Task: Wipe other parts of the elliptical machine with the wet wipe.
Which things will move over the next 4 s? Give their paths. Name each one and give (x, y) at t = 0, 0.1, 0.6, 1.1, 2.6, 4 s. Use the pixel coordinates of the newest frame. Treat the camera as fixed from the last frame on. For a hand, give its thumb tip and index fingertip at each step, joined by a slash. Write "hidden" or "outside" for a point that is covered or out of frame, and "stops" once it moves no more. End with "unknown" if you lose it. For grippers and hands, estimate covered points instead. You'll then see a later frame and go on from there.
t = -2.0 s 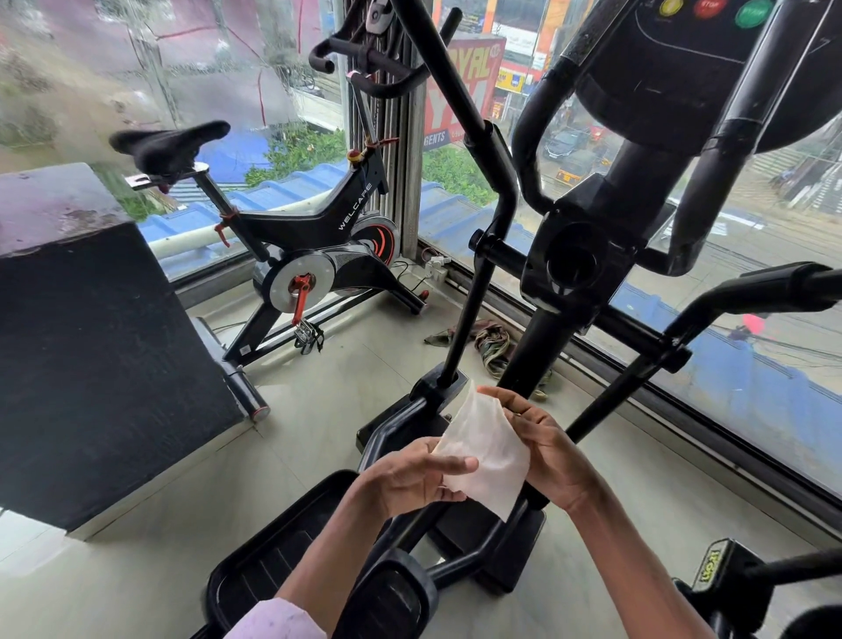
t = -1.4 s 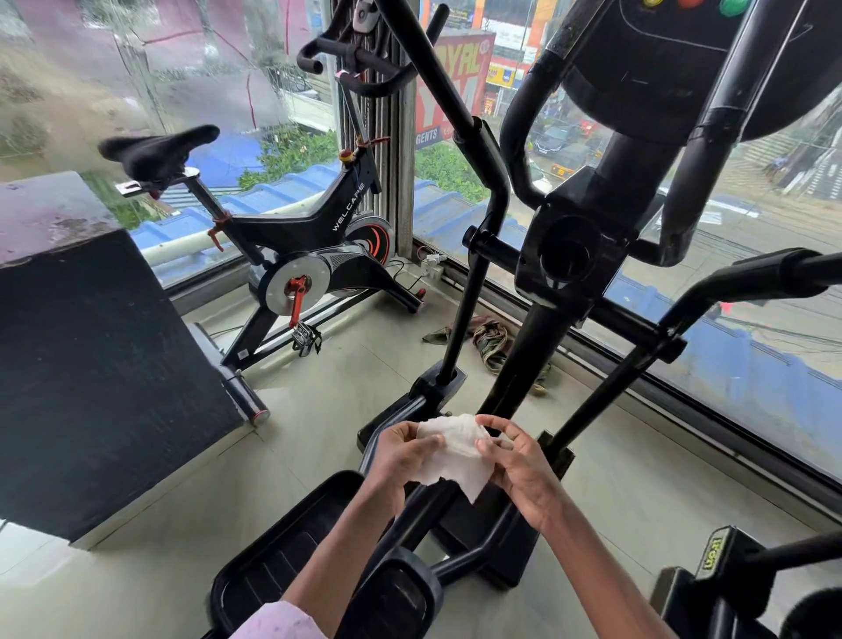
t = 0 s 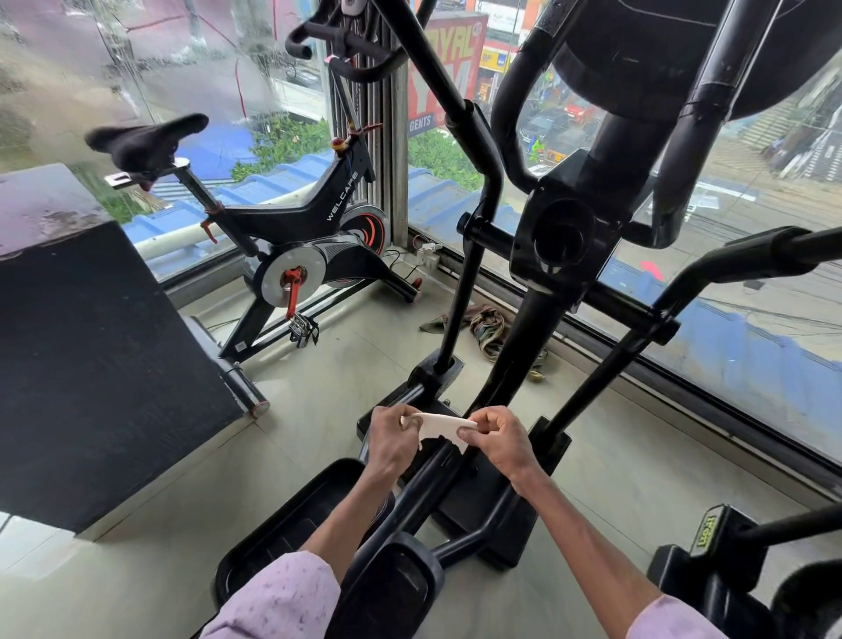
white wet wipe: (442, 428) (444, 427) (455, 448) (448, 443) (544, 332) outside
left hand: (418, 417)/(423, 419) (417, 415)/(420, 420) (448, 440)/(443, 437) (436, 432)/(436, 427) (535, 312)/(515, 294) outside
right hand: (460, 434)/(467, 424) (463, 430)/(467, 423) (466, 421)/(458, 420) (460, 450)/(453, 441) (548, 314)/(550, 300) outside

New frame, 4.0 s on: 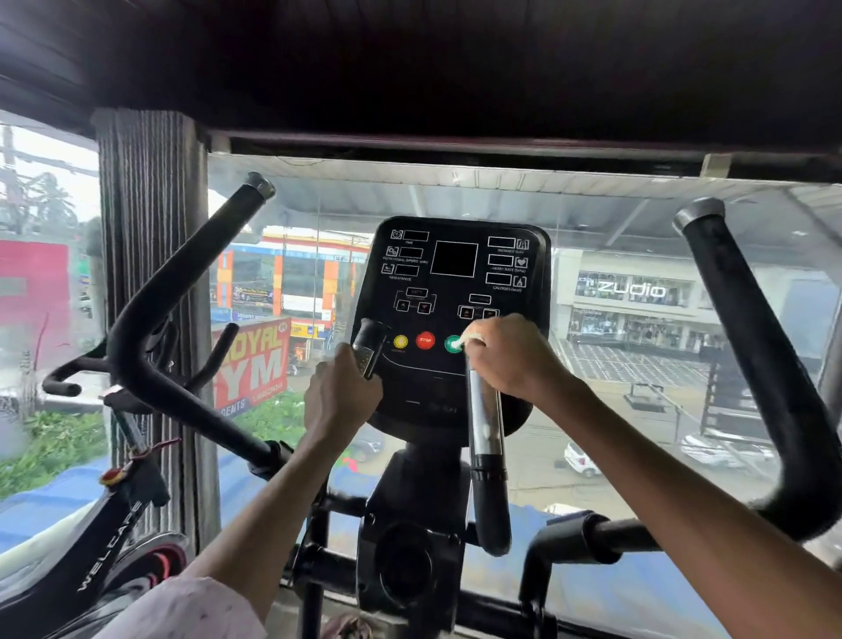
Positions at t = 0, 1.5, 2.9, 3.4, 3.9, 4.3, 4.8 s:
white wet wipe: (462, 344) (490, 367) (497, 382) (485, 369) (466, 360) (471, 382) hidden
right hand: (474, 342)/(459, 344) (449, 371)/(469, 362) (472, 452)/(482, 368) (482, 427)/(464, 356) (465, 419)/(457, 353) (463, 428)/(463, 369) (437, 448)/(480, 397)

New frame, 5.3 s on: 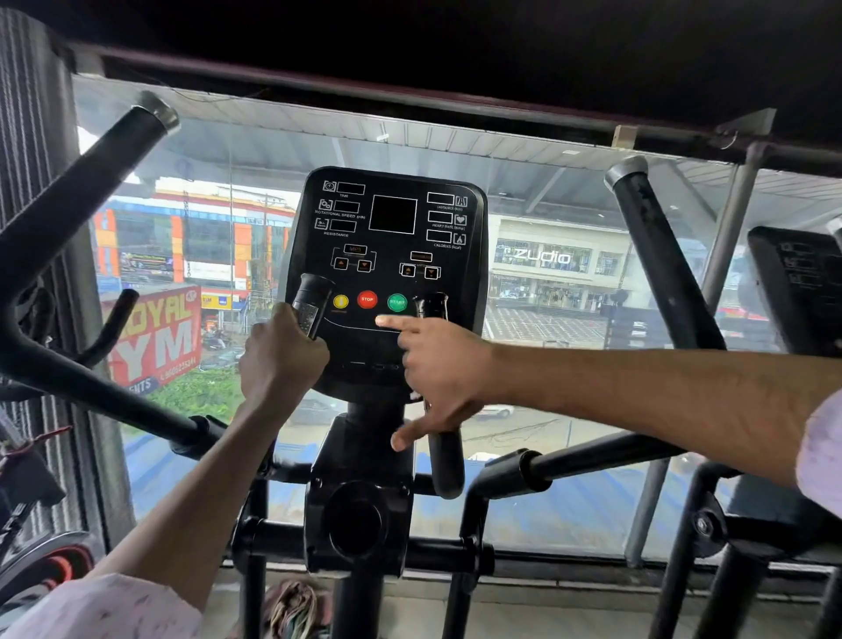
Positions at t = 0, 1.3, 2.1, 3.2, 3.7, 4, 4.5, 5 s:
white wet wipe: hidden (437, 372) (440, 384) (452, 325) (416, 331) (419, 391) (417, 413) (440, 406)
right hand: (391, 449)/(439, 384) (424, 441)/(419, 360) (402, 419)/(433, 351) (470, 260)/(406, 313) (475, 267)/(406, 319) (474, 321)/(406, 381) (463, 344)/(411, 414) (453, 433)/(456, 385)

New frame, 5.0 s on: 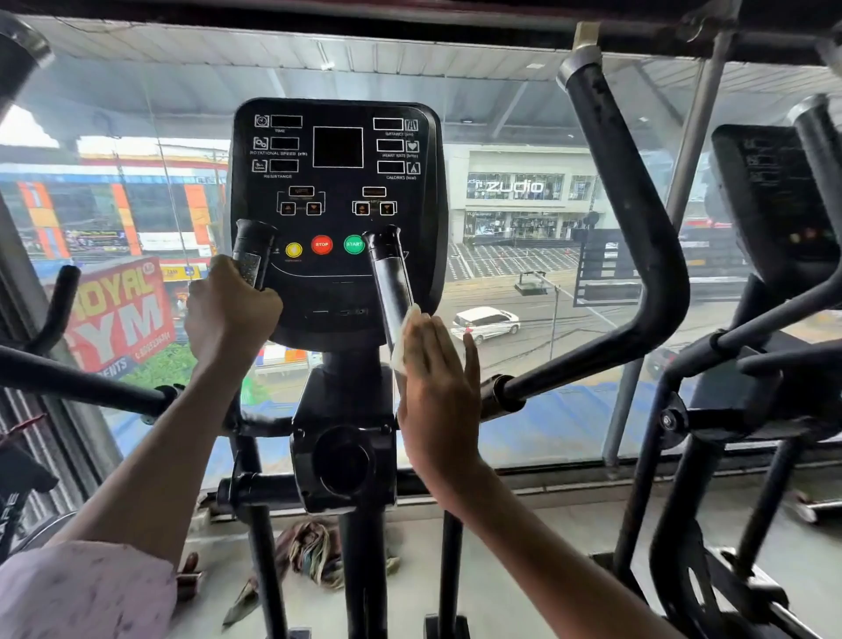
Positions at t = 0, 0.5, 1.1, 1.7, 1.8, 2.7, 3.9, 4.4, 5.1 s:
white wet wipe: (404, 343) (398, 378) (451, 397) (440, 408) (433, 405) (435, 413) (438, 410) (436, 420) (436, 409)
right hand: (420, 368)/(418, 320) (413, 412)/(417, 357) (456, 410)/(455, 383) (442, 426)/(441, 386) (441, 425)/(441, 381) (448, 435)/(441, 393) (443, 426)/(439, 396) (441, 437)/(438, 402) (441, 417)/(421, 401)

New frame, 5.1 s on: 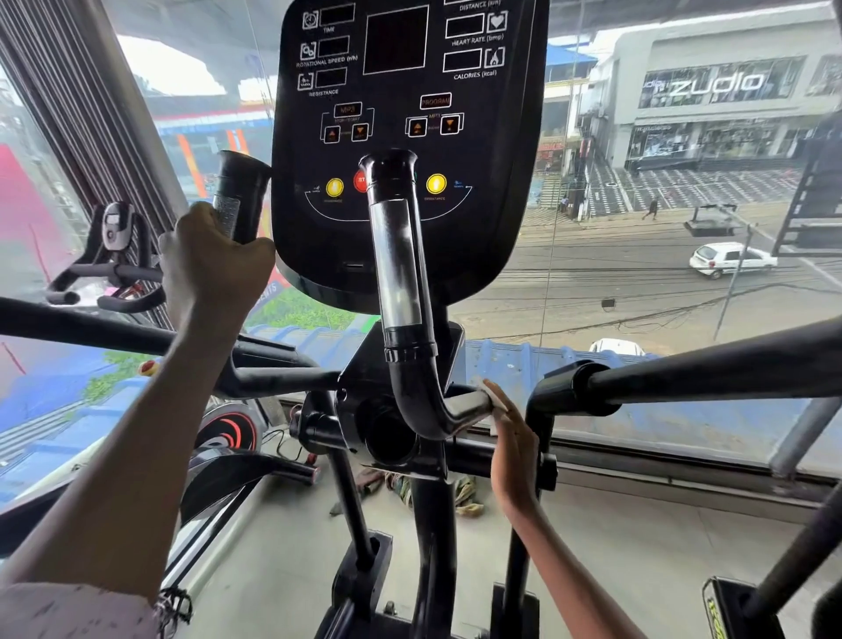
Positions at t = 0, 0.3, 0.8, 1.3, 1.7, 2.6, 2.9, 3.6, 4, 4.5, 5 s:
white wet wipe: (492, 397) (476, 389) (479, 391) (484, 397) (473, 396) (460, 402) (458, 401) (457, 398) (457, 404) (474, 414) (486, 421)
right hand: (497, 407)/(475, 382) (491, 399)/(466, 391) (494, 401)/(471, 394) (490, 410)/(470, 393) (484, 414)/(465, 389) (480, 398)/(463, 390) (467, 401)/(443, 391) (471, 399)/(448, 386) (476, 419)/(447, 389) (501, 401)/(480, 386) (495, 394)/(480, 391)

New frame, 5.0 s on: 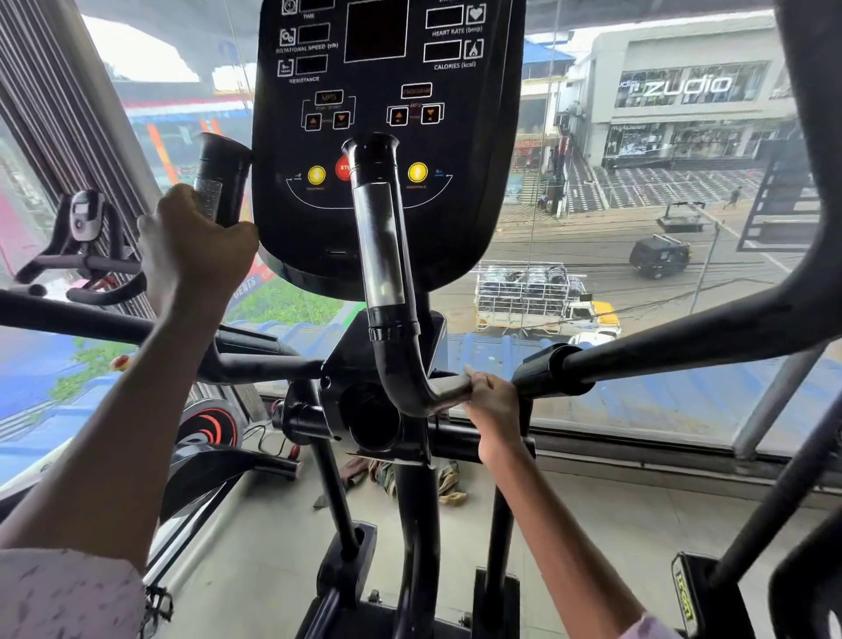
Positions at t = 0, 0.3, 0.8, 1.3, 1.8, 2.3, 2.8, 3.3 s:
white wet wipe: (467, 403) (474, 408) (468, 406) (460, 410) (461, 410) (452, 417) (424, 417) (412, 390)
right hand: (476, 378)/(462, 376) (471, 400)/(468, 395) (478, 409)/(470, 398) (470, 414)/(458, 400) (468, 412)/(448, 397) (441, 415)/(424, 399) (421, 434)/(392, 413) (424, 401)/(389, 395)

